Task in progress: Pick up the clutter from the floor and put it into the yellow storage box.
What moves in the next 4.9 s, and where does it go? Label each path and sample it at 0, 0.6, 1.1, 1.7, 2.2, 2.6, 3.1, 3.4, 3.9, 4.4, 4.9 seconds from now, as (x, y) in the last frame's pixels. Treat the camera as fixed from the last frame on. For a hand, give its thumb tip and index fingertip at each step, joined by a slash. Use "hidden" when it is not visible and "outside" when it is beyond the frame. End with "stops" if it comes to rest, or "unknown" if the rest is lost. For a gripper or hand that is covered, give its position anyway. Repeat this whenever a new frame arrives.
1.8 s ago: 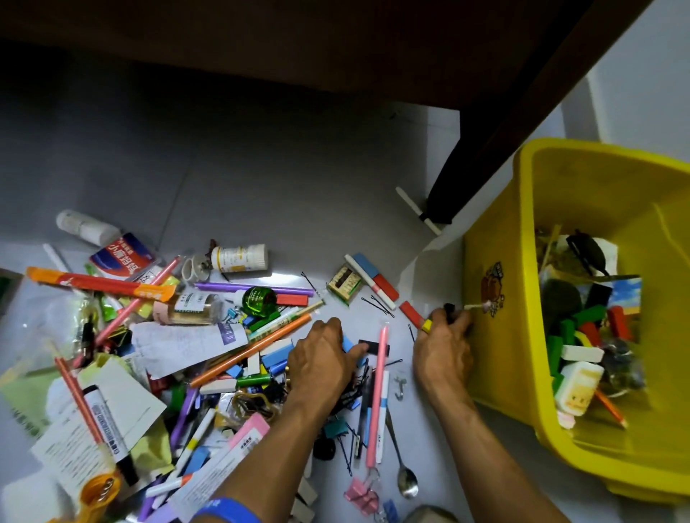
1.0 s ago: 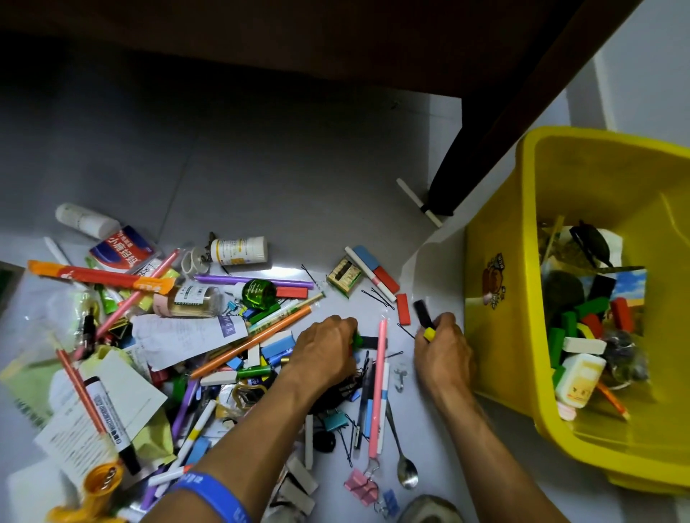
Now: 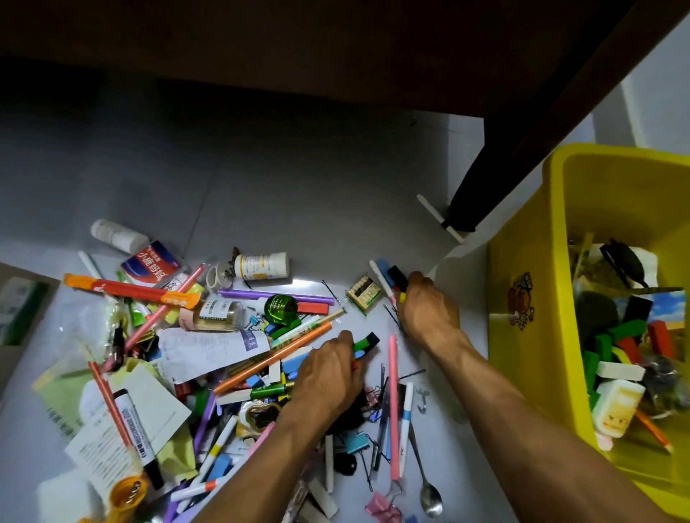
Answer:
handful of red, black and yellow toy blocks: (398, 284) (381, 265) (391, 265) (378, 274) (394, 242) (400, 260) (551, 278) outside hidden hidden hidden
handful of green, blue and red toy blocks: (364, 346) (314, 295) (315, 302) (325, 297) (319, 287) (319, 310) (451, 264) outside hidden hidden hidden
left hand: (368, 351)/(354, 350) (314, 316)/(302, 308) (312, 318)/(305, 291) (323, 308)/(315, 298) (327, 287)/(318, 281) (330, 309)/(326, 301) (487, 285)/(482, 301) outside (555, 303)/(568, 301) (324, 280)/(349, 284) (307, 307)/(317, 303)
right hand: (402, 291)/(411, 286) (381, 275)/(393, 275) (388, 274)/(397, 273) (381, 277)/(388, 273) (408, 246)/(415, 235) (409, 260)/(412, 250) (541, 274)/(513, 294) outside outside/(631, 323) (432, 258)/(444, 226) (393, 310)/(391, 301)

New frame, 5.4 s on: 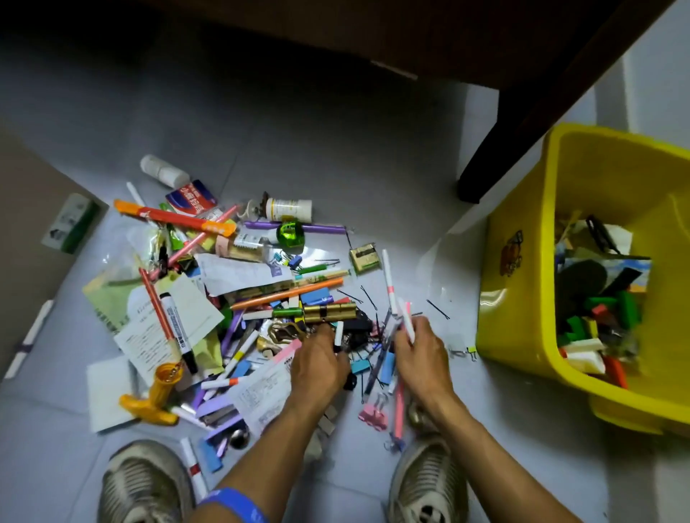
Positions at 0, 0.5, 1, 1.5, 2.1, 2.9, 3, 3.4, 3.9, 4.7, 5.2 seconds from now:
bunch of pink and white pens: (403, 345) (415, 357) (410, 353) (409, 321) (412, 284) (342, 296) (335, 292) (334, 283) (338, 239) (622, 281) (608, 284)
bunch of orange and white pens: (287, 293) (287, 293) (287, 293) (287, 293) (305, 296) (256, 272) (254, 279) (259, 289) (249, 270) (516, 240) (645, 255)
long thin purple pen: (295, 226) (295, 226) (295, 226) (295, 226) (295, 226) (295, 226) (295, 226) (295, 226) (285, 231) outside outside
left hand: (346, 347)/(337, 342) (363, 362)/(365, 356) (382, 368)/(374, 361) (385, 367)/(370, 365) (292, 312)/(293, 293) (269, 308)/(276, 300) (266, 304)/(271, 300) (277, 314)/(281, 311) (268, 297)/(273, 292) (541, 238)/(571, 246) (608, 324)/(609, 283)
right hand: (400, 328)/(401, 331) (399, 366)/(406, 373) (390, 368)/(399, 374) (392, 322)/(402, 330) (407, 293)/(417, 294) (335, 291)/(327, 281) (327, 291)/(324, 278) (325, 299)/(330, 297) (330, 243)/(335, 239) (577, 267)/(554, 242) (564, 313)/(598, 273)

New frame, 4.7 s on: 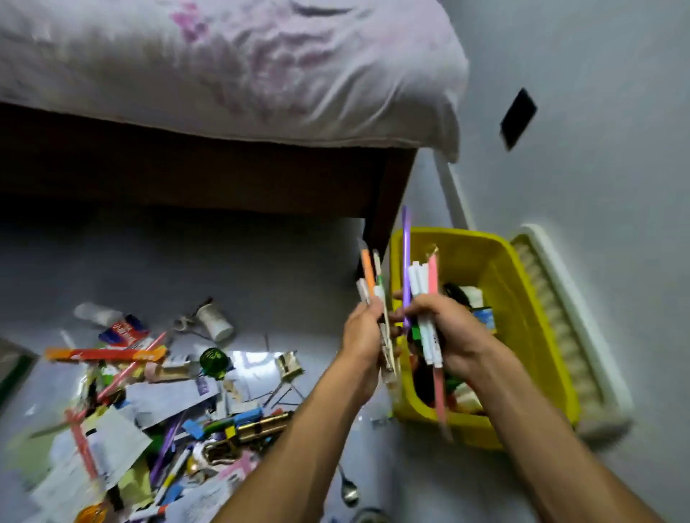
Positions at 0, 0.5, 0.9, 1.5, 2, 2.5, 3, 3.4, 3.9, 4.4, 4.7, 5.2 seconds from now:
bunch of pink and white pens: (429, 318) (467, 324) (475, 343) hidden hidden hidden hidden hidden hidden hidden hidden hidden
bunch of orange and white pens: (375, 302) (472, 299) (474, 302) hidden hidden hidden hidden hidden hidden hidden hidden hidden
long thin purple pen: (406, 264) (502, 282) (506, 297) stops
white pill bottle: (98, 314) (98, 314) (98, 314) (98, 314) (115, 294) (157, 301) (184, 322) (374, 286) (466, 340) stops
white pill bottle with yellow label: (213, 321) (213, 321) (213, 321) (213, 321) (228, 317) (257, 332) (284, 346) (446, 332) (518, 370) stops
toothpick jar with pink lid: (170, 371) (170, 371) (170, 371) (170, 371) (170, 371) (218, 359) (246, 333) (416, 281) (487, 306) stops
small green glass bottle: (215, 361) (215, 361) (215, 361) (215, 361) (215, 361) (215, 361) (215, 361) (215, 361) (215, 361) (258, 363) (262, 378) (301, 374)
white paper receipt: (170, 398) (170, 398) (170, 398) (170, 398) (170, 398) (170, 398) (170, 398) (170, 398) (170, 398) (211, 383) (215, 378) (241, 354)
left hand: (390, 298)/(411, 300) (462, 352)/(463, 322) (468, 348)/(470, 315) (219, 380)/(207, 343) (145, 299)/(133, 290) (158, 303)/(141, 298) (192, 319)/(183, 312) (385, 281)/(388, 291) (359, 329)/(360, 321) (217, 410)/(212, 370) (192, 374)/(198, 376) (225, 358)/(228, 345)
right hand: (412, 314)/(397, 300) (450, 351)/(469, 316) (470, 359)/(470, 336) (257, 375)/(252, 355) (224, 329)/(218, 307) (205, 368)/(204, 341) (224, 336)/(229, 319) (416, 301)/(414, 282) (389, 328)/(386, 321) (257, 376)/(254, 340) (253, 383)/(257, 367) (285, 373)/(290, 365)

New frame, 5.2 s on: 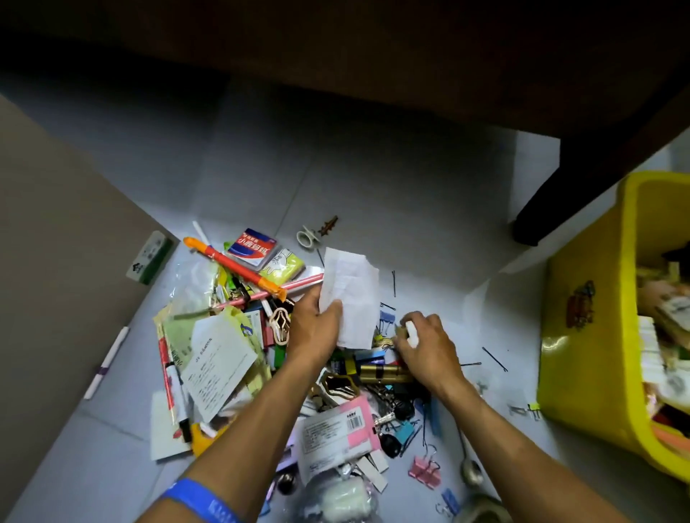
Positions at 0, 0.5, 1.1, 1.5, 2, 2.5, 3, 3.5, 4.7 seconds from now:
small green glass bottle: (413, 335) (689, 353) hidden hidden hidden hidden hidden hidden hidden
white paper receipt: (350, 297) (687, 317) hidden hidden hidden hidden hidden hidden hidden
yellow-green wet wipes pack with papers: (224, 361) (224, 361) (224, 361) (224, 361) (229, 354) (230, 344) (220, 343) (632, 317) outside
pink and white packet: (336, 436) (336, 436) (336, 436) (336, 436) (336, 436) (339, 443) (329, 395) (603, 296) outside
brass lock cylinder: (385, 373) (385, 373) (385, 373) (385, 373) (368, 361) (357, 375) (346, 390) outside hidden
left hand: (337, 301)/(342, 286) outside (403, 406)/(404, 378) (346, 404)/(353, 385) (279, 382)/(242, 344) (258, 364)/(199, 334) (212, 369)/(203, 351) (602, 343)/(606, 318) (670, 422)/(666, 396)
right hand: (396, 330)/(402, 322) outside (500, 457)/(506, 443) (412, 401)/(419, 363) (364, 367)/(374, 364) (337, 467)/(327, 403) (323, 403)/(336, 401) outside/(669, 333) outside

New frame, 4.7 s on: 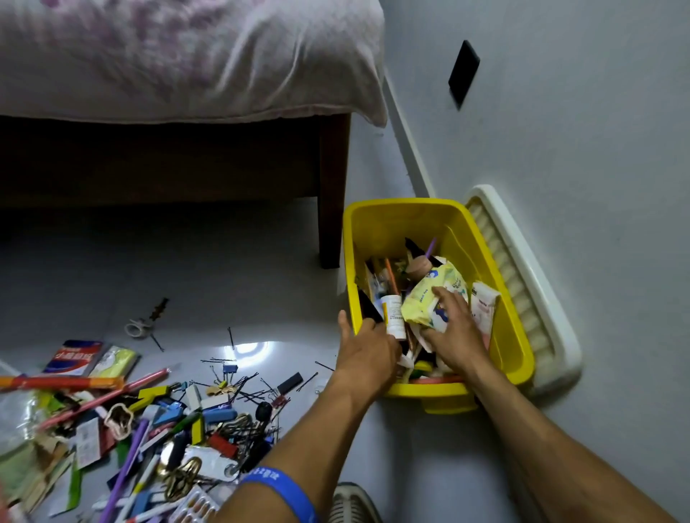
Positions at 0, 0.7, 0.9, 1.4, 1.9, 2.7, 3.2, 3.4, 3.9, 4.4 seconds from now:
handful of clutter with purple marker: hidden hidden hidden (121, 471) (141, 457) (139, 428) (172, 371) (296, 311) (410, 296) (402, 298)
left hand: (390, 361)/(393, 344) (396, 338)/(406, 336) (392, 322)/(398, 302) (220, 456)/(208, 421) (180, 470)/(124, 438) (147, 409)/(168, 406) (176, 339)/(199, 345) (293, 272)/(317, 286) (393, 317)/(406, 304) (391, 339)/(382, 306)
right hand: (421, 333)/(429, 294) (393, 367)/(386, 342) (428, 346)/(423, 323) (275, 446)/(262, 414) (175, 465)/(203, 395) (165, 424)/(158, 422) (189, 354)/(183, 356) (309, 288)/(293, 286) (440, 277)/(432, 272) (383, 316)/(392, 318)

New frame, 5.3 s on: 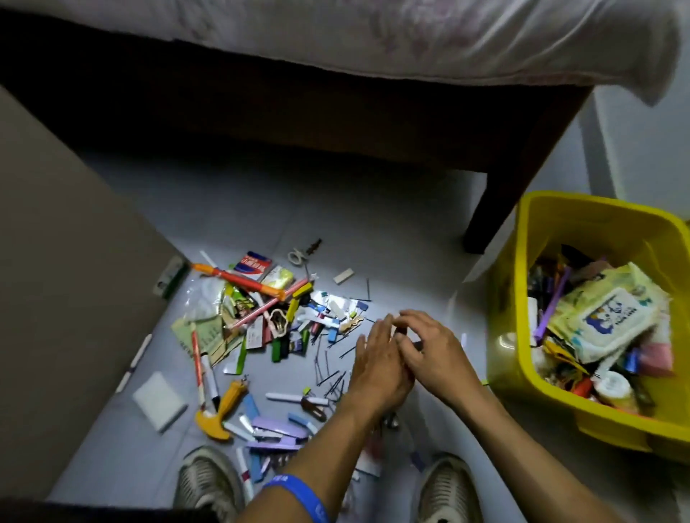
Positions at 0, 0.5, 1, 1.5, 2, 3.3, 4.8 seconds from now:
purple stapler with small clutter: (277, 434) (277, 434) (277, 434) (277, 410) (258, 406) (302, 423) (569, 357)
left hand: (398, 354)/(390, 316) (285, 404)/(277, 381) (264, 480)/(261, 446) (291, 419)/(286, 391) (281, 411)/(269, 408) (311, 408)/(303, 393) (422, 321)/(429, 319)
right hand: (395, 338)/(390, 319) (341, 407)/(343, 390) (308, 486)/(297, 458) (336, 434)/(331, 434) (350, 405)/(359, 399) (319, 406)/(325, 398) (479, 359)/(465, 338)

